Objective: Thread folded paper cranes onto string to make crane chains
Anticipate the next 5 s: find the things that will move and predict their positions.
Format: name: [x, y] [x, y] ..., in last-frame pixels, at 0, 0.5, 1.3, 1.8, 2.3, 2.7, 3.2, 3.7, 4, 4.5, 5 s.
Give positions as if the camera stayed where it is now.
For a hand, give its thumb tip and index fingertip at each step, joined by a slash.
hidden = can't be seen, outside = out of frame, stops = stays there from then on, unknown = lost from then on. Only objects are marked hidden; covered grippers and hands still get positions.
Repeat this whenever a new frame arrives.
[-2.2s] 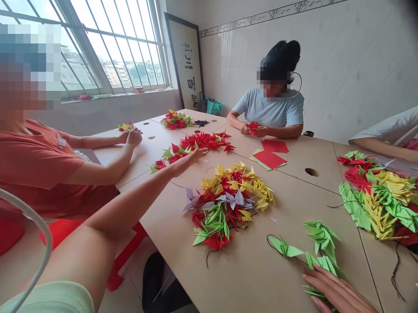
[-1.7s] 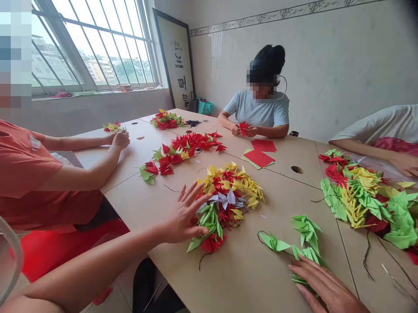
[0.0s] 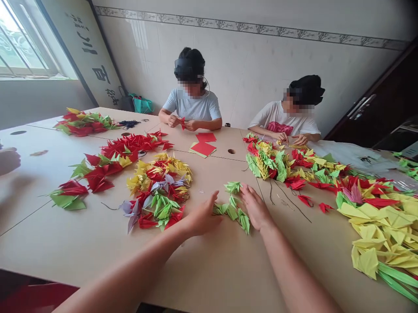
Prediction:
green paper crane chain: [233, 208] [233, 207] [234, 207] [234, 209] [234, 209] [233, 215] [227, 196] [223, 182] [226, 180] [230, 177] [230, 181]
left hand: [222, 217]/[219, 192] [214, 214]/[222, 200] [213, 208]/[221, 200] [214, 208]/[221, 201] [232, 234]/[231, 213] [217, 196]/[214, 196] [228, 166]/[228, 166] [232, 163]/[229, 160] [235, 169]/[232, 163] [231, 162]/[231, 166] [234, 166]/[227, 173]
right hand: [245, 186]/[239, 184] [240, 187]/[237, 189] [241, 186]/[237, 190] [241, 187]/[237, 189] [239, 186]/[236, 190] [240, 187]/[240, 185] [229, 166]/[228, 170] [234, 165]/[233, 165] [236, 164]/[235, 168] [238, 161]/[239, 171] [234, 169]/[238, 179]

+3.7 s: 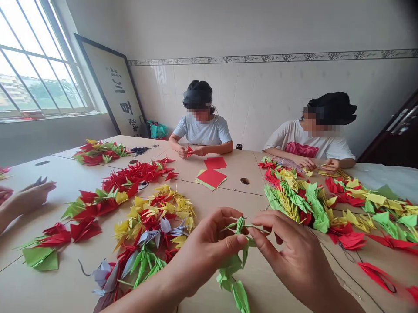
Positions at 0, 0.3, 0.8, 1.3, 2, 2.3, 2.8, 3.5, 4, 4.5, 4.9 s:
green paper crane chain: [235, 261] [241, 257] [247, 253] [248, 265] [247, 263] [247, 263] [242, 257] [248, 251] [244, 261] [238, 268] [249, 259]
left hand: [248, 235]/[244, 219] [256, 247]/[249, 222] [247, 229]/[247, 230] [253, 242]/[241, 246] [250, 236]/[241, 248] [251, 241]/[245, 258] [240, 224]/[239, 246] [255, 251]/[253, 229] [251, 239]/[246, 231] [247, 227]/[244, 231] [252, 239]/[246, 235]
right hand: [253, 229]/[251, 229] [255, 227]/[254, 233] [259, 224]/[261, 239] [252, 242]/[261, 258] [252, 239]/[264, 258] [250, 240]/[259, 260] [253, 235]/[257, 252] [264, 225]/[263, 235] [259, 214]/[254, 216] [253, 240]/[248, 237] [256, 229]/[256, 235]

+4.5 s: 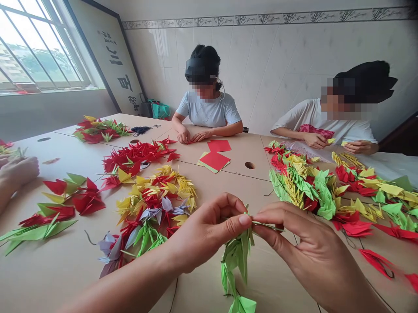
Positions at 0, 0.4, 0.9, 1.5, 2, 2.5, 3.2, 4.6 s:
green paper crane chain: [239, 254] [252, 245] [249, 256] [256, 263] [257, 267] [256, 266] [257, 264] [252, 252]
left hand: [253, 214]/[249, 217] [258, 226]/[250, 221] [263, 236]/[246, 234] [266, 248]/[247, 244] [263, 239]/[249, 243] [262, 237]/[249, 241] [263, 236]/[249, 242] [260, 230]/[247, 233]
right hand: [258, 226]/[253, 223] [263, 215]/[261, 221] [256, 231]/[264, 244] [260, 242]/[270, 251] [263, 238]/[274, 252] [264, 235]/[276, 255] [262, 233]/[279, 255] [266, 239]/[272, 252]

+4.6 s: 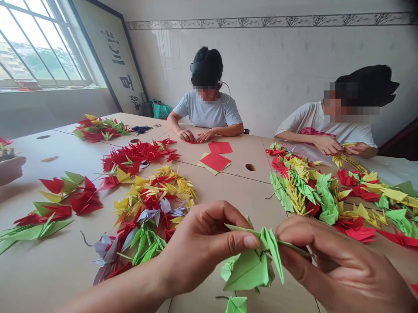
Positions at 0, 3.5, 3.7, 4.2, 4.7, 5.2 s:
green paper crane chain: [255, 261] [254, 277] [257, 278] [250, 270] [257, 263] [252, 263]
left hand: [263, 238]/[250, 240] [249, 311]/[217, 273] outside/[217, 276] [264, 252]/[246, 246] [248, 225]/[235, 236] [248, 226]/[234, 236]

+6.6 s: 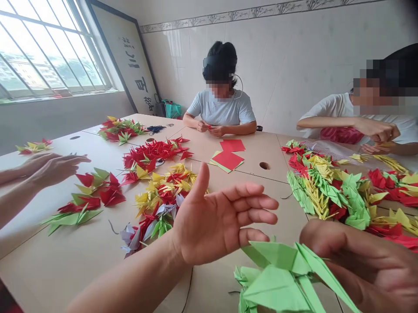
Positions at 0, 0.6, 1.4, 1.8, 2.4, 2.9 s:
green paper crane chain: [284, 278] [268, 261] [267, 246] [264, 241] [266, 246] [269, 256]
left hand: [205, 165]/[265, 192] [280, 228]/[284, 230] [278, 230]/[268, 196] [277, 227]/[266, 213] [277, 224]/[272, 224] [286, 255]/[270, 242]

